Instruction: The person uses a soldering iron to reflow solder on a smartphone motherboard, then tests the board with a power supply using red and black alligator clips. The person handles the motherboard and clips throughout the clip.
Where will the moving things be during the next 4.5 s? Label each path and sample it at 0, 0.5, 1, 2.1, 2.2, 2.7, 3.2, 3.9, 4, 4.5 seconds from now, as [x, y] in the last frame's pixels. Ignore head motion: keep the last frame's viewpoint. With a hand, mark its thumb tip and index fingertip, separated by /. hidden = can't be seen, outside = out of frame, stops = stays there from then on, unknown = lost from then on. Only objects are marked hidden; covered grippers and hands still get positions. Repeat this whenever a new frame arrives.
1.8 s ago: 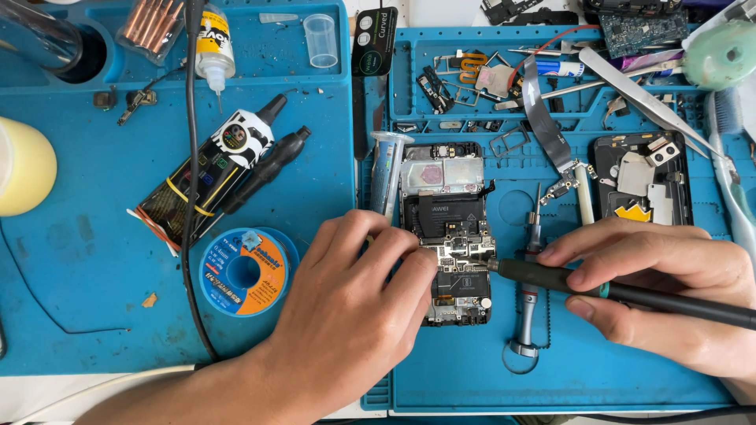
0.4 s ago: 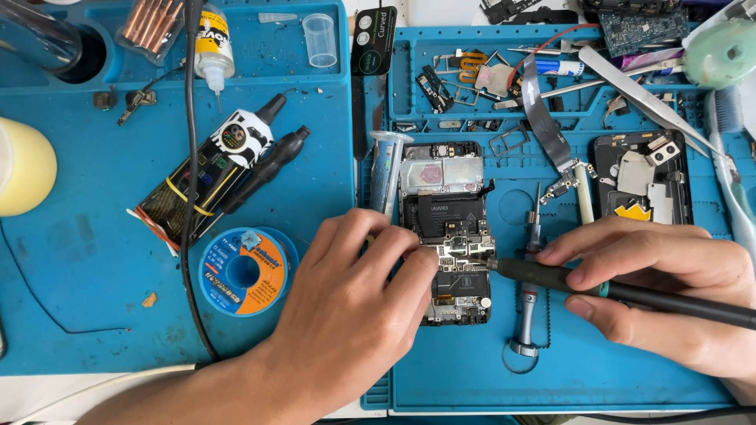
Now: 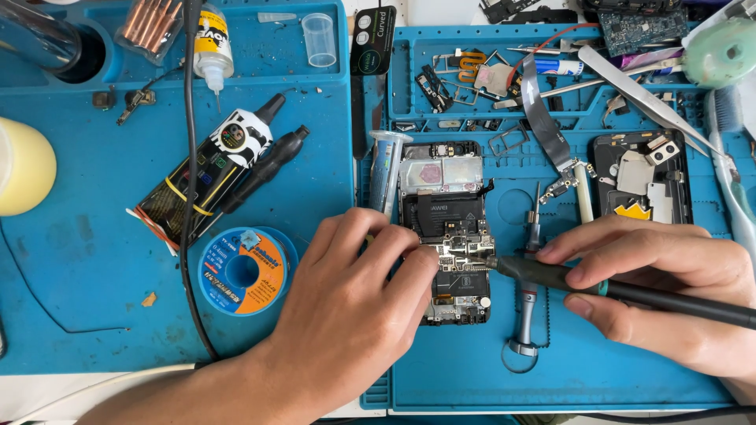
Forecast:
soldering iron with dark green grip: [602, 287] [601, 288] [601, 288] [604, 286] [604, 286] [606, 285] [609, 284] [587, 305] stops
left hand: [425, 272]/[427, 264] [422, 268]/[425, 264] [421, 268]/[424, 266] [426, 269]/[429, 262] [425, 268]/[431, 263] [430, 270]/[427, 269] [430, 269]/[427, 269] [417, 274]/[405, 276] stops
right hand: [574, 308]/[570, 286] [572, 308]/[567, 285] [572, 308]/[568, 285] [575, 305]/[572, 282] [575, 305]/[573, 283] [578, 305]/[576, 283] [580, 304]/[577, 281] [559, 327]/[554, 301] [558, 328]/[553, 299] [556, 328]/[548, 299]

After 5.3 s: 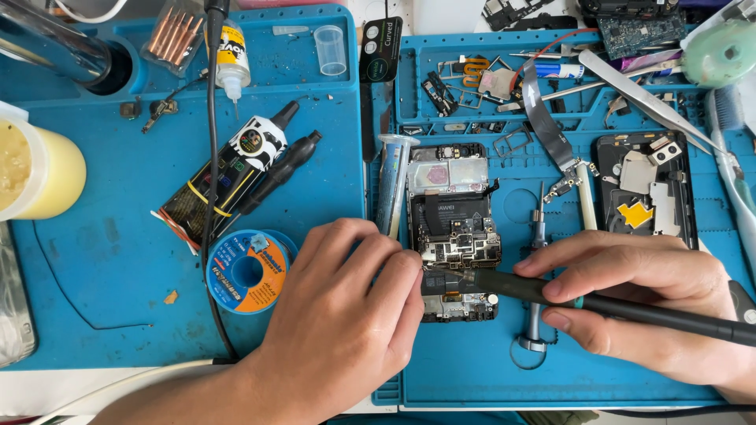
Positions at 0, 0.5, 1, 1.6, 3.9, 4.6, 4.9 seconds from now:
soldering iron with dark green grip: [579, 300] [579, 302] [612, 308] [698, 300] hidden hidden hidden
red and black alligator clip leads: hidden hidden hidden hidden [299, 393] [324, 388] outside
left hand: [419, 271]/[407, 281] [416, 271]/[406, 282] [413, 283]/[396, 293] [428, 288]/[433, 258] [366, 324]/[396, 241] [235, 394]/[301, 379] outside
right hand: [553, 323]/[543, 297] [553, 323]/[542, 300] [583, 325]/[579, 304] [654, 314]/[678, 275] [608, 26]/[588, 2] [540, 272]/[507, 213] [598, 299]/[570, 264]

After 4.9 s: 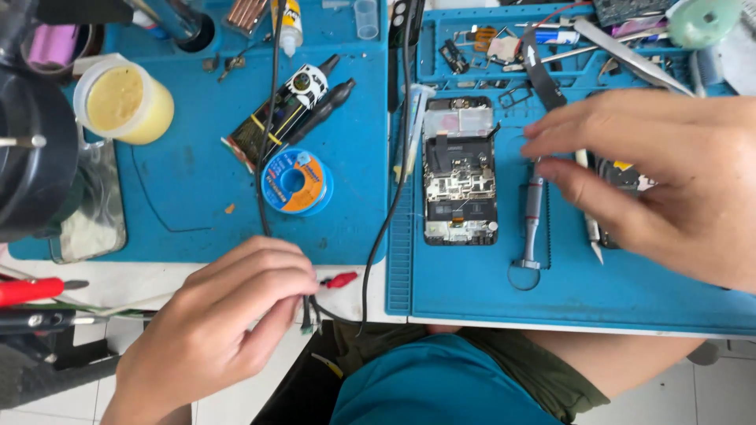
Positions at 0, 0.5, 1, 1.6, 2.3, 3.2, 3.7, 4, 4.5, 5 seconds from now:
smartphone motherboard: [459, 185] hidden hidden hidden hidden [454, 184] [477, 166] [489, 148] [485, 159] [469, 169]
red and black alligator clip leads: [328, 286] [429, 211] [453, 175] [438, 204] [437, 199] [401, 178] [385, 160] [386, 164] [383, 161] [389, 171]
left hand: [299, 290]/[312, 294] [395, 203]/[409, 204] [414, 188]/[428, 188] [387, 287]/[449, 180] [436, 211]/[439, 202] [398, 194]/[406, 177] [386, 175]/[394, 161] [385, 175]/[386, 158] [396, 167]/[405, 154] [395, 175]/[403, 156]
right hand: [546, 169]/[527, 148] [459, 224]/[423, 207] [442, 196]/[418, 175] [432, 234]/[420, 187] [460, 220]/[441, 174] [485, 208]/[471, 157] [507, 189]/[488, 139] [523, 180]/[521, 130] [523, 181]/[529, 143] [504, 189]/[503, 155]

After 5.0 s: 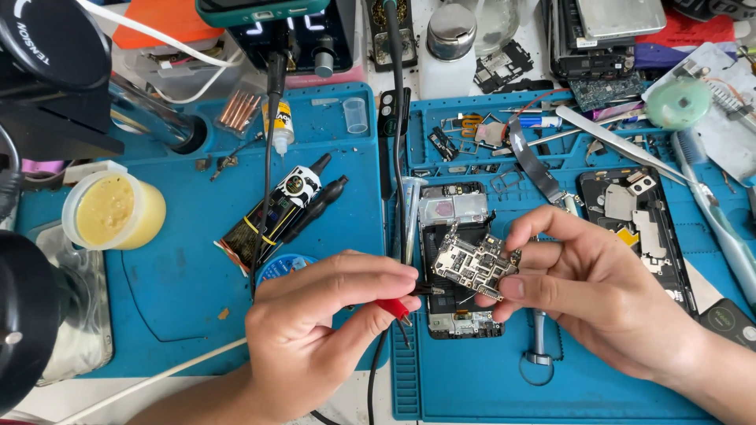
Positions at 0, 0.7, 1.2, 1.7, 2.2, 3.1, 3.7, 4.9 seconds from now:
smartphone motherboard: [475, 263] [470, 273] [466, 271] [468, 265] [468, 268] [471, 274] [468, 279] [468, 285]
red and black alligator clip leads: [397, 303] [398, 303] [401, 296] [410, 303] [416, 304] [428, 314] stops
left hand: [403, 301]/[410, 283] [402, 295]/[410, 289] [411, 296]/[414, 280] [418, 303]/[422, 281] [408, 321]/[413, 280] [430, 329]/[423, 298] [425, 319]/[416, 299] [429, 326]/[419, 302]
right hand: [515, 287]/[510, 250] [508, 296]/[507, 261] [506, 296]/[505, 261] [505, 297]/[499, 244] [499, 304]/[475, 233] [493, 310]/[475, 255] [490, 314]/[474, 261] [488, 320]/[470, 265]

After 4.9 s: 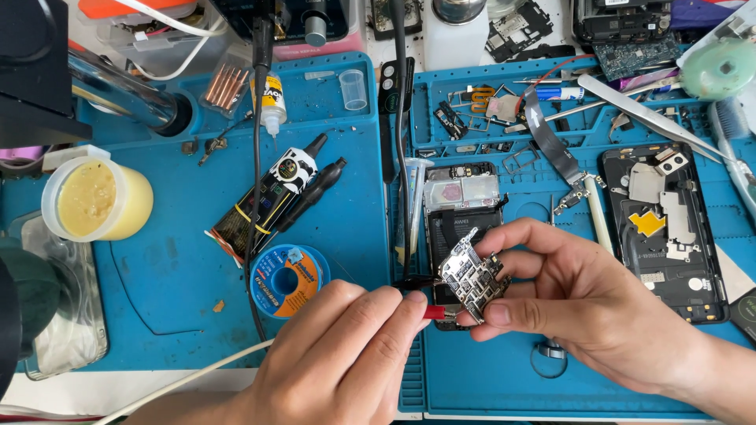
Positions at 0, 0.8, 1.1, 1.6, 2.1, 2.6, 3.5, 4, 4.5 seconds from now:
smartphone motherboard: [472, 276] [474, 267] [474, 261] [474, 253] [467, 263] [469, 288] [434, 265] [424, 264] [446, 279]
red and black alligator clip leads: [431, 309] [434, 306] [427, 302] [427, 298] [413, 305] [417, 305] [416, 287] [416, 283] [426, 295]
left hand: [430, 325]/[419, 298] [431, 317]/[423, 295] [426, 316]/[419, 291] [427, 312]/[418, 296] [407, 313]/[393, 259] [406, 289]/[421, 270] [395, 256]/[395, 244] [389, 269]/[395, 237] [407, 277]/[413, 255]
right hand: [495, 315]/[475, 254] [498, 305]/[482, 251] [498, 304]/[484, 246] [495, 282]/[502, 234] [490, 283]/[506, 254] [535, 287]/[511, 229] [744, 192]/[745, 159] [713, 270]/[714, 246] outside/[750, 252]

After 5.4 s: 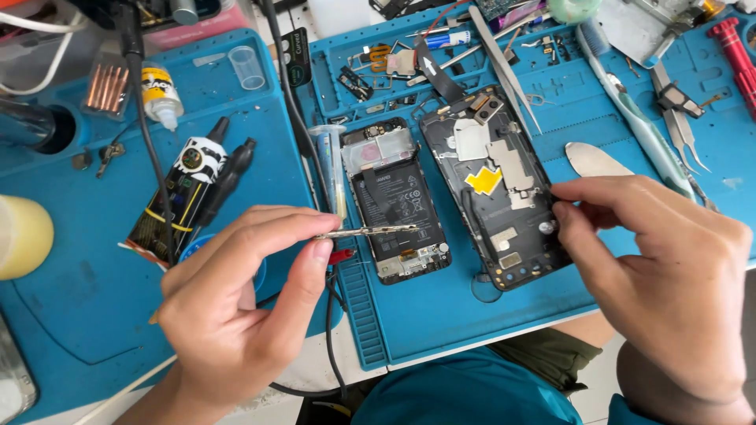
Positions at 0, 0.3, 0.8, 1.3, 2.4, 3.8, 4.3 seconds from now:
smartphone motherboard: [367, 231] [365, 235] [366, 249] [365, 243] [383, 241] [384, 258] [339, 242]
red and black alligator clip leads: [340, 256] [333, 261] [323, 269] [326, 272] hidden [325, 279] [322, 275]
black phone back cover with yellow sticker: [496, 189] [430, 189] [400, 194] [381, 209] stops
left hand: [320, 240]/[328, 224] [315, 241]/[325, 228] [319, 250]/[334, 235] [322, 247]/[335, 222] [323, 265]/[318, 221] [342, 271]/[346, 267] [337, 273]/[338, 274]
right hand: [570, 201]/[559, 195] [496, 198]/[481, 186] [461, 211]/[453, 199] [445, 234]/[425, 215] [411, 264]/[410, 235] [417, 277]/[379, 254] [343, 242]/[324, 248]

